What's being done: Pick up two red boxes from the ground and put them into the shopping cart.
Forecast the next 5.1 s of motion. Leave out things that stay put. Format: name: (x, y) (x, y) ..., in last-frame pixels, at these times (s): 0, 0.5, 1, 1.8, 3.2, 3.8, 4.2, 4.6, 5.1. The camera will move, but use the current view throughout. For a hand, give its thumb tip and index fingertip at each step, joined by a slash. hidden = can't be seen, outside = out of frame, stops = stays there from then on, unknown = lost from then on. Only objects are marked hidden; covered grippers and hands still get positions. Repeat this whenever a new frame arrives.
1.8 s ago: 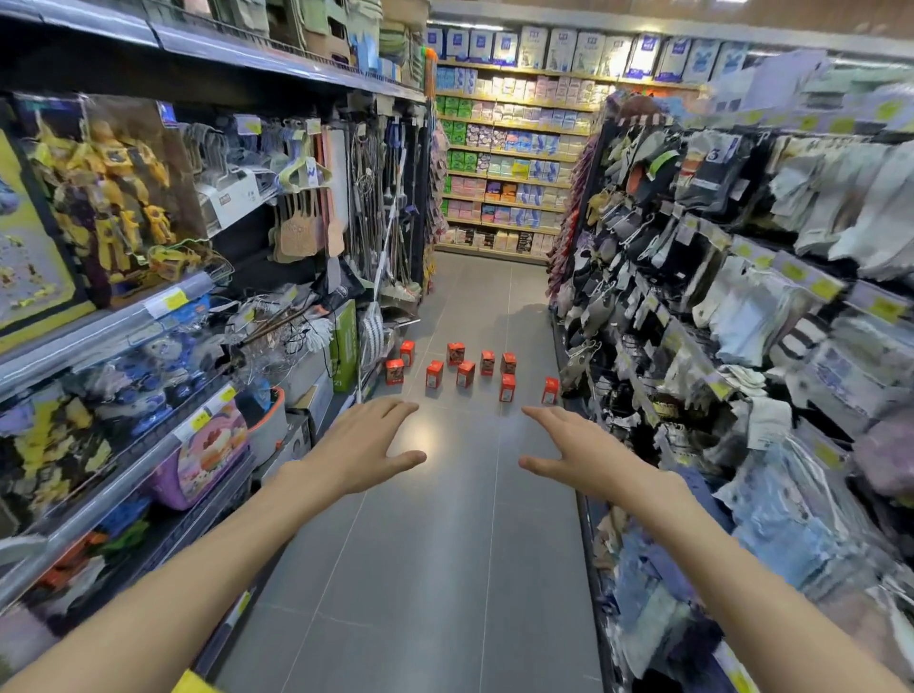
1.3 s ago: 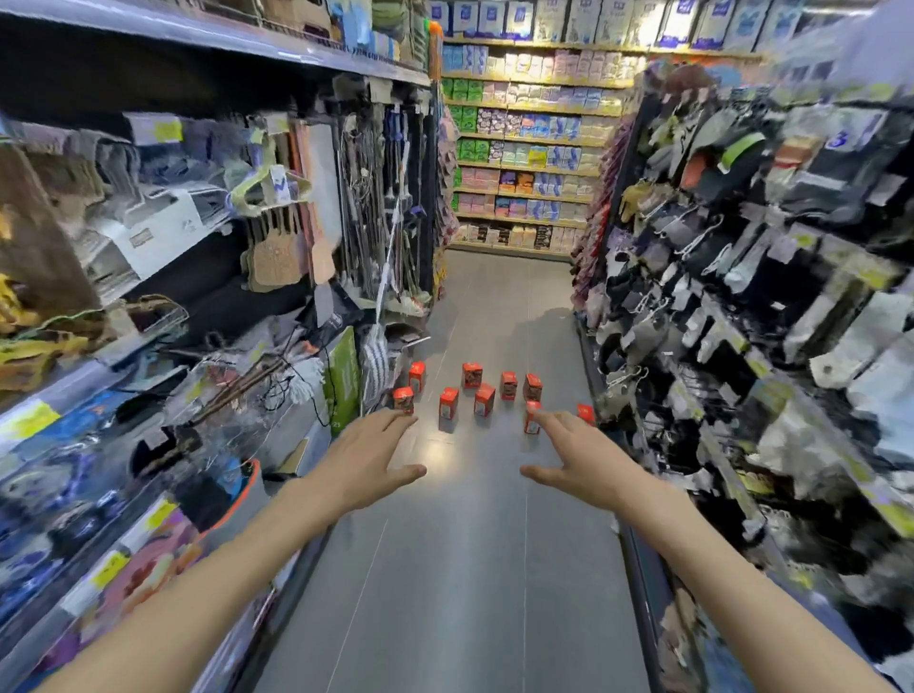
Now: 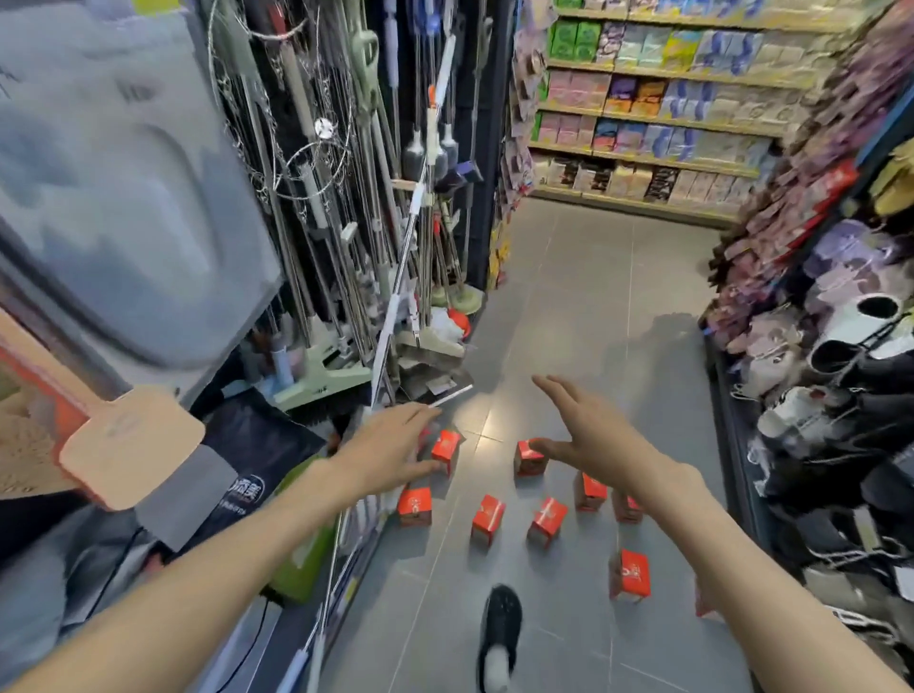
red box: (414, 506) (414, 506) (414, 506) (440, 508) (409, 325) outside hidden hidden hidden
red box: (487, 519) (487, 519) (487, 519) (487, 519) (478, 293) (244, 566) hidden hidden hidden
left hand: (443, 461)/(437, 403) (448, 415)/(442, 379) (425, 510)/(420, 473) (445, 514)/(437, 487) (433, 331)/(396, 288) outside unknown
right hand: (531, 440)/(538, 371) (507, 391)/(493, 352) (480, 479)/(466, 445) (497, 520)/(473, 492) (491, 298)/(475, 258) (291, 580)/(155, 556) unknown

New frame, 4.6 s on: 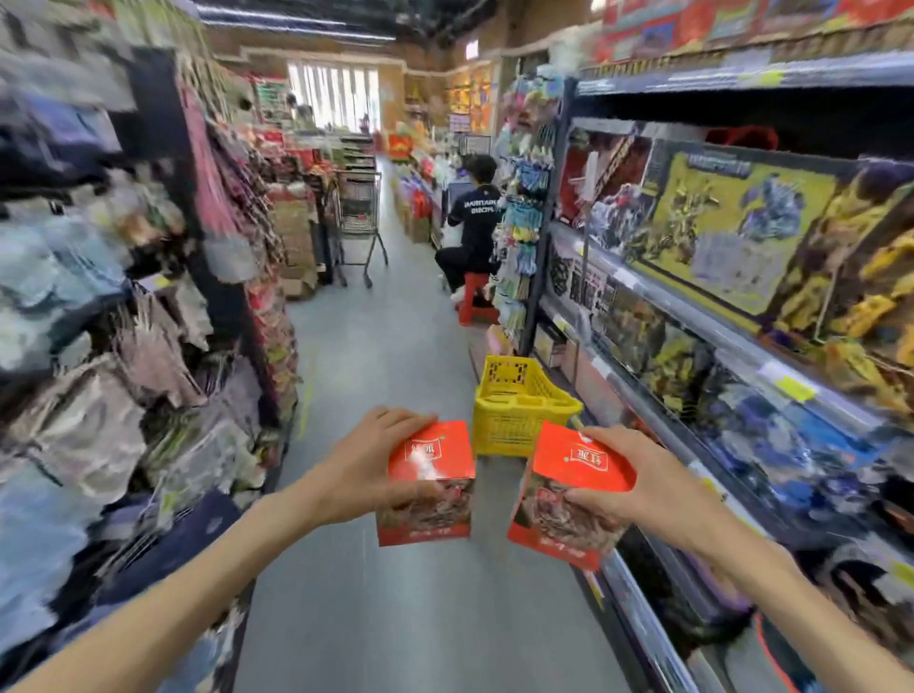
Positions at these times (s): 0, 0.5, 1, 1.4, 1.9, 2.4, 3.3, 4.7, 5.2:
red box: (428, 481) (385, 318) (400, 249) (459, 236) (504, 253) (520, 321) (523, 372) (501, 297) hidden
red box: (571, 493) (469, 313) (454, 252) (493, 242) (521, 250) (519, 304) (529, 366) (504, 302) hidden
left hand: (443, 487)/(435, 412) (394, 311)/(385, 281) (404, 244)/(406, 230) (460, 238)/(471, 226) (502, 264)/(524, 260) (509, 333)/(532, 331) (510, 380)/(531, 377) (511, 310)/(538, 305) (471, 302)/(502, 301)
right hand: (572, 496)/(578, 427) (463, 302)/(472, 281) (448, 243)/(465, 235) (487, 239)/(509, 236) (518, 257)/(546, 260) (513, 310)/(535, 324) (518, 373)/(540, 380) (511, 307)/(534, 315) (447, 301)/(467, 304)

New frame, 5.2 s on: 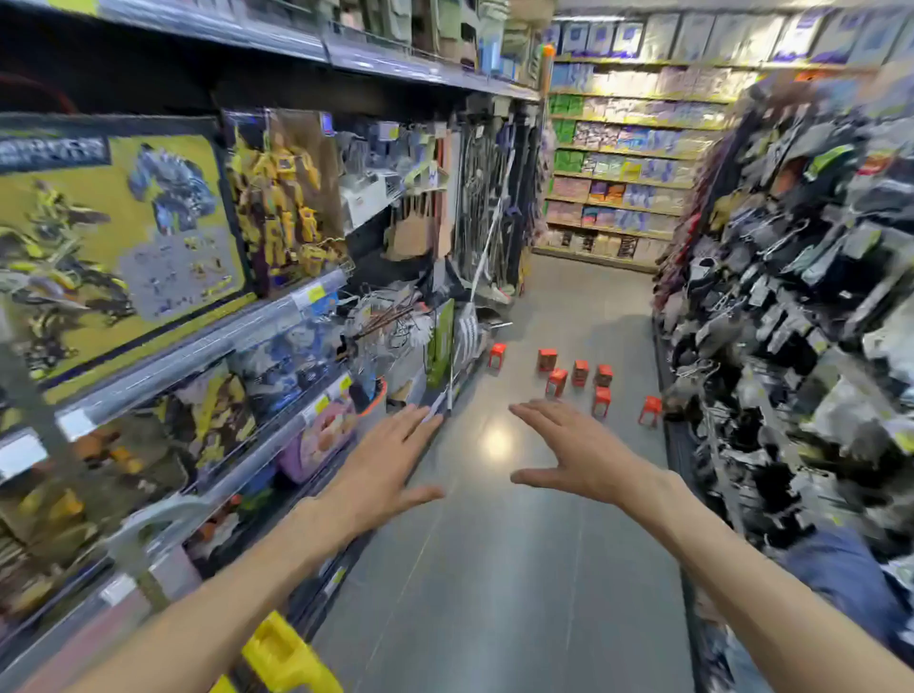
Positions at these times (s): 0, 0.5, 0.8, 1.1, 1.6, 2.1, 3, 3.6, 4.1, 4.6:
red box: (556, 381) (556, 381) (556, 381) (556, 381) (556, 381) (556, 381) (558, 379) (567, 372) (567, 328) (563, 244)
red box: (601, 402) (601, 402) (601, 402) (601, 402) (601, 402) (601, 402) (601, 402) (602, 401) (599, 335) (591, 251)
left hand: (448, 489)/(435, 417) (590, 361)/(578, 320) (598, 307)/(591, 278) (610, 278)/(607, 254) (619, 251)/(612, 242) (596, 277)/(590, 271) (566, 377)/(556, 370) (571, 368)/(567, 360) (572, 324)/(568, 317) (570, 240)/(562, 231)
right hand: (512, 472)/(514, 403) (661, 360)/(670, 323) (655, 297)/(665, 275) (656, 277)/(667, 254) (649, 254)/(655, 239) (620, 271)/(626, 269) (595, 374)/(603, 372) (591, 388)/(607, 390) (595, 326)/(602, 324) (594, 244)/(593, 237)

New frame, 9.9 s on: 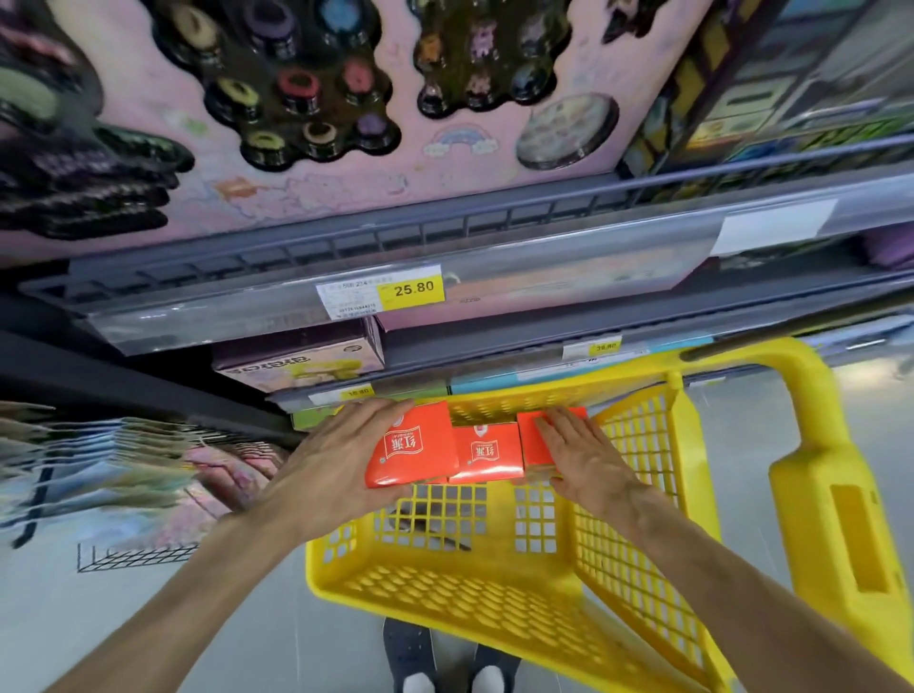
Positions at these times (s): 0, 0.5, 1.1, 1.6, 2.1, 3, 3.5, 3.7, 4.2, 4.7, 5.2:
red box: (548, 439) (549, 454) outside hidden hidden hidden hidden hidden hidden hidden hidden
left hand: (416, 490)/(411, 396) (412, 500)/(410, 396) outside/(893, 458) unknown
right hand: (549, 474)/(541, 408) (554, 482)/(548, 417) outside unknown

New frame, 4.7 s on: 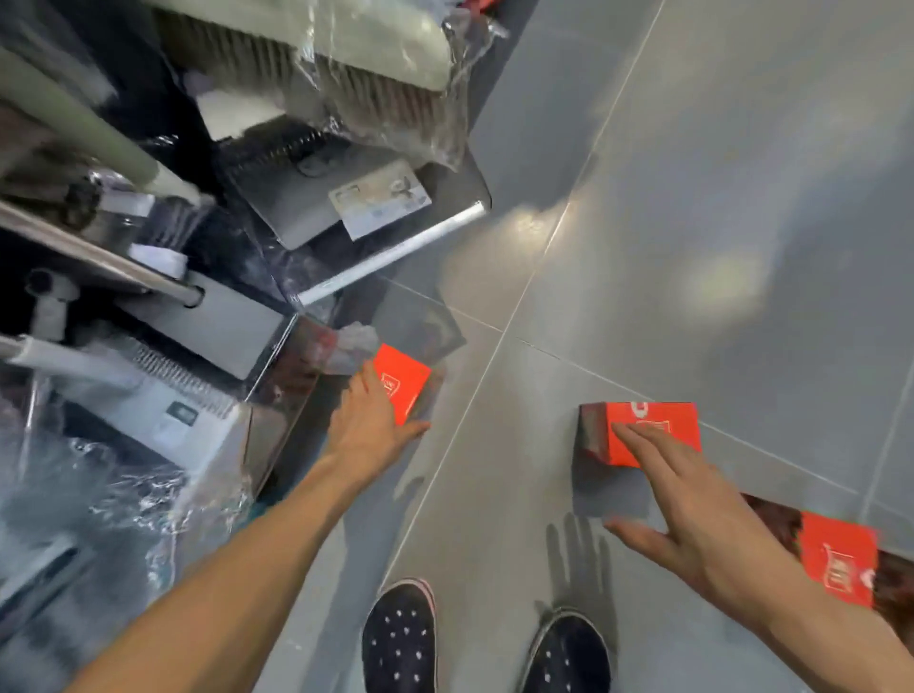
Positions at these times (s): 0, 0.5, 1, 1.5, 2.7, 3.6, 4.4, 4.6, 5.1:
red box: (398, 381) (436, 453) (417, 475) hidden hidden hidden hidden hidden hidden
left hand: (428, 426)/(368, 365) (446, 511)/(417, 423) (434, 544)/(402, 440) unknown
right hand: (602, 520)/(618, 424) (645, 494)/(657, 401) (649, 486)/(664, 403) unknown

